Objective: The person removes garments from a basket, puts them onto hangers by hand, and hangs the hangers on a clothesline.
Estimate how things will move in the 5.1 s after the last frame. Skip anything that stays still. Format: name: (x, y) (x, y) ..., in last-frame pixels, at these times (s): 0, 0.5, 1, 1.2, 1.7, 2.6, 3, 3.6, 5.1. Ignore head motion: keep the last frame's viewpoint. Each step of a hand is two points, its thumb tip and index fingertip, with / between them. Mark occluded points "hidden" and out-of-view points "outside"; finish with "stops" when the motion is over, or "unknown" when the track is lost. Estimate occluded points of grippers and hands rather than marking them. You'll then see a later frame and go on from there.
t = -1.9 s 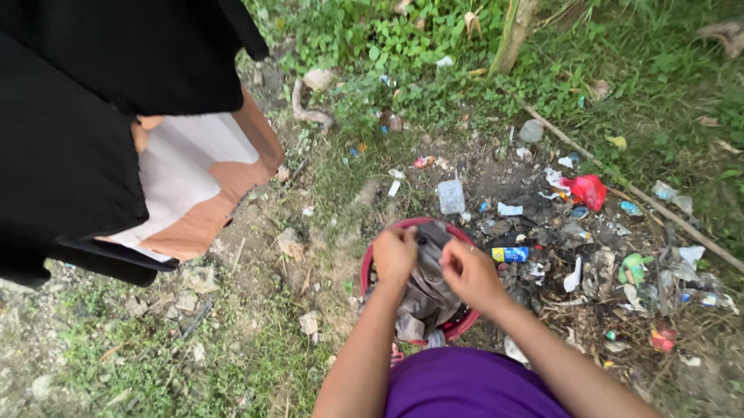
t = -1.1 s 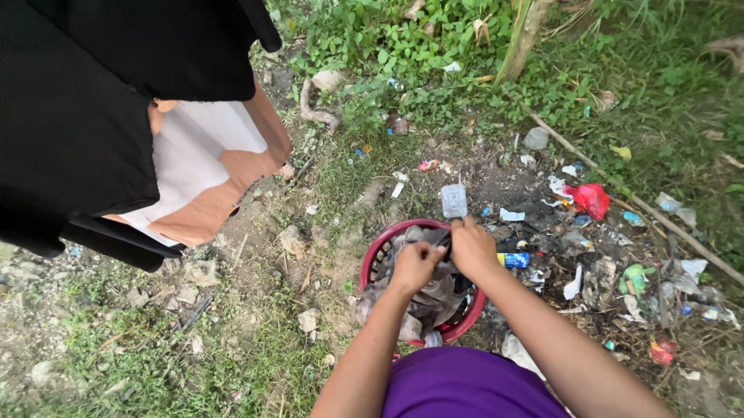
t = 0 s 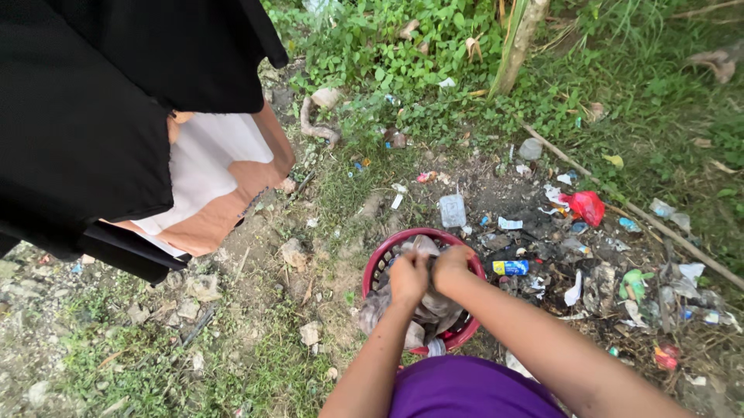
gray-brown tie-dye shirt: (425, 302) (418, 263) (427, 283) (434, 282) (438, 276) (429, 279) (426, 295) (428, 304) (432, 260)
left hand: (425, 254)/(421, 262) (397, 226)/(398, 240) (404, 223)/(412, 236) (414, 226)/(418, 234) (425, 233)/(414, 240) (401, 233)/(381, 241) (421, 236)/(417, 234) (470, 263)/(452, 264) (454, 284)/(417, 233)
right hand: (447, 277)/(451, 268) (436, 197)/(435, 190) (445, 267)/(464, 266) (446, 256)/(443, 246) (461, 226)/(460, 222) (447, 234)/(447, 222) (429, 270)/(428, 254) (467, 257)/(472, 256) (477, 205)/(471, 216)

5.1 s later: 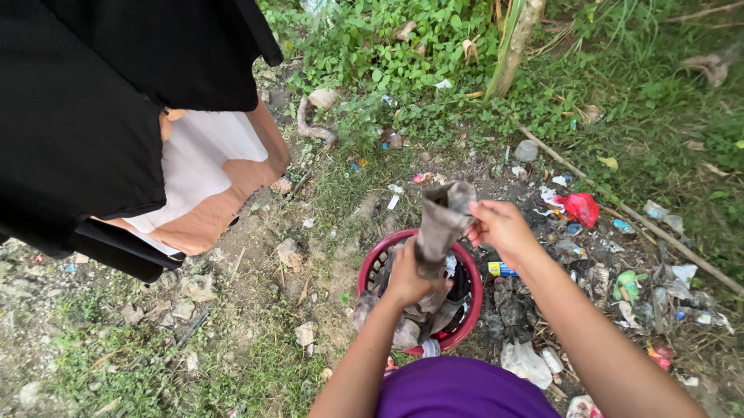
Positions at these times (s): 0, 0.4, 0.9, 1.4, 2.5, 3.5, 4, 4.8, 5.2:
gray-brown tie-dye shirt: (428, 261) (421, 264) (409, 273) (409, 270) (415, 285) (408, 263) (416, 256) (416, 281) (411, 278)
left hand: (450, 285)/(414, 234) (411, 251)/(406, 254) (420, 203)/(420, 204) (406, 268)/(371, 252) (433, 221)/(434, 233) (350, 239)/(357, 244) (383, 247)/(395, 247) (396, 240)/(398, 245) (383, 240)/(403, 238)
right hand: (473, 206)/(468, 217) (492, 176)/(485, 169) (424, 261)/(429, 252) (442, 214)/(430, 212) (418, 287)/(413, 270) (425, 226)/(418, 219) (458, 201)/(461, 206) (435, 270)/(427, 247) (419, 273)/(413, 241)

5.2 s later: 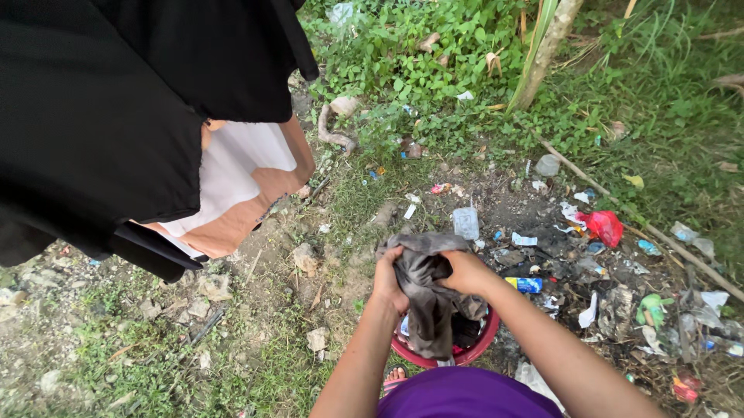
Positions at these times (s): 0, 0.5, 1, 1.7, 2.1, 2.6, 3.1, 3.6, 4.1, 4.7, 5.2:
gray-brown tie-dye shirt: (428, 288) (432, 296) (429, 299) (435, 300) (428, 300) (434, 300) (425, 299) (429, 299) (431, 290) (425, 299) (436, 305)
left hand: (401, 248)/(421, 247) (438, 275)/(435, 275) (420, 260)/(431, 260) (440, 291)/(428, 280) (418, 278)/(424, 273) (439, 297)/(431, 296) (417, 278)/(421, 272) (432, 292)/(434, 288) (430, 283)/(420, 266) (413, 285)/(411, 274) (441, 291)/(430, 285)
right hand: (436, 283)/(431, 251) (442, 254)/(438, 245) (447, 293)/(444, 290) (442, 272)/(437, 264) (440, 286)/(443, 289) (440, 269)/(440, 266) (433, 273)/(439, 277) (440, 279)/(438, 274) (444, 278)/(443, 277) (434, 279)/(431, 280) (450, 271)/(448, 271)

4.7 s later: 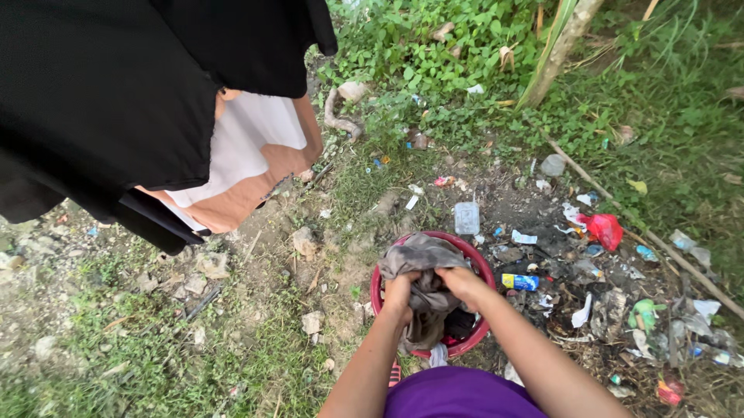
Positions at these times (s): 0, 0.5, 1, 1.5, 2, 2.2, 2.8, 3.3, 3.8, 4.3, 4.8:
gray-brown tie-dye shirt: (427, 288) (438, 294) (429, 284) (440, 281) (444, 280) (445, 283) (454, 293) (453, 292) (454, 291) (452, 286) (452, 295)
left hand: (417, 273)/(415, 262) (446, 281)/(434, 274) (421, 259)/(425, 253) (436, 253)/(454, 255) (438, 245)/(454, 248) (440, 255)/(414, 252) (459, 250)/(452, 249) (447, 246)/(449, 250) (449, 245)/(451, 250) (434, 245)/(430, 242) (463, 265)/(455, 265)
right hand: (437, 268)/(432, 269) (453, 262)/(451, 262) (447, 259)/(440, 255) (460, 222)/(443, 239) (468, 255)/(461, 251) (477, 248)/(475, 248) (481, 250)/(476, 239) (479, 257)/(479, 247) (487, 242)/(481, 237) (488, 243)/(483, 238) (470, 255)/(469, 249)

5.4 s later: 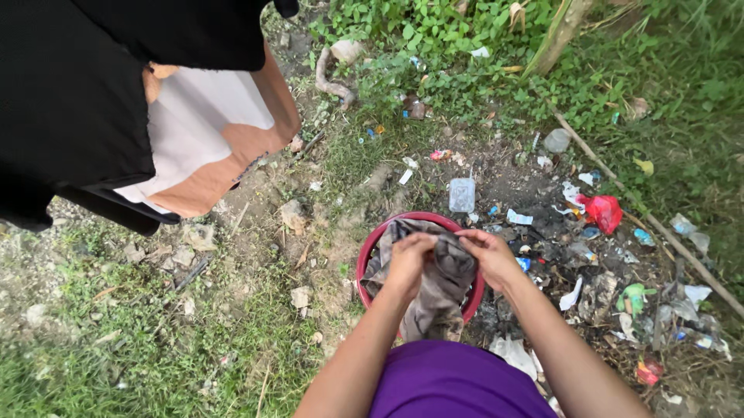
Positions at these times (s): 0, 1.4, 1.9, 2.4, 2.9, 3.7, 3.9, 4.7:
gray-brown tie-dye shirt: (435, 279) (437, 285) (437, 275) (457, 241) (499, 273) outside outside outside
left hand: (431, 242)/(434, 242) (438, 231)/(433, 225) (451, 203)/(445, 186) (421, 254)/(414, 239) (384, 238)/(401, 243) outside outside unknown
right hand: (461, 241)/(455, 236) (474, 228)/(470, 223) (452, 246)/(454, 230) (494, 193)/(498, 179) (728, 316)/(692, 245) outside outside unknown

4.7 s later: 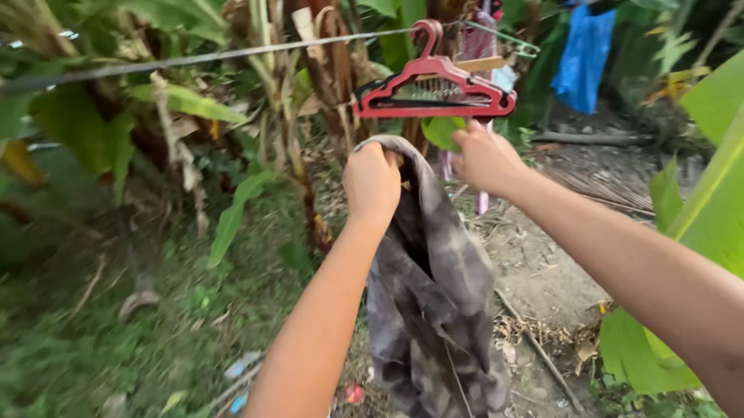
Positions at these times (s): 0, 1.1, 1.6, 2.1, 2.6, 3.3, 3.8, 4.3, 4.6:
gray-brown tie-dye shirt: (430, 284) (377, 232) (391, 292) (433, 293) (398, 308) (413, 274) (413, 309) (399, 336) (408, 336)
red plastic hanger: (434, 88) (423, 87) (448, 264) (462, 224) (427, 290) (428, 219) (411, 231) (415, 273) (417, 263)
left hand: (388, 146)/(383, 155) (370, 126)/(369, 125) (410, 196)/(398, 189) (406, 206)/(396, 211) (432, 208)/(424, 212) (394, 206)/(408, 183) (400, 206)/(394, 196) (390, 296)/(379, 296) (375, 302)/(376, 298)
right hand: (455, 163)/(454, 138) (448, 107)/(445, 91) (412, 239)/(426, 234) (460, 234)/(463, 231) (428, 296)/(438, 307) (423, 216)/(421, 209) (406, 239)/(401, 236) (430, 247)/(427, 248) (429, 237)/(429, 241)

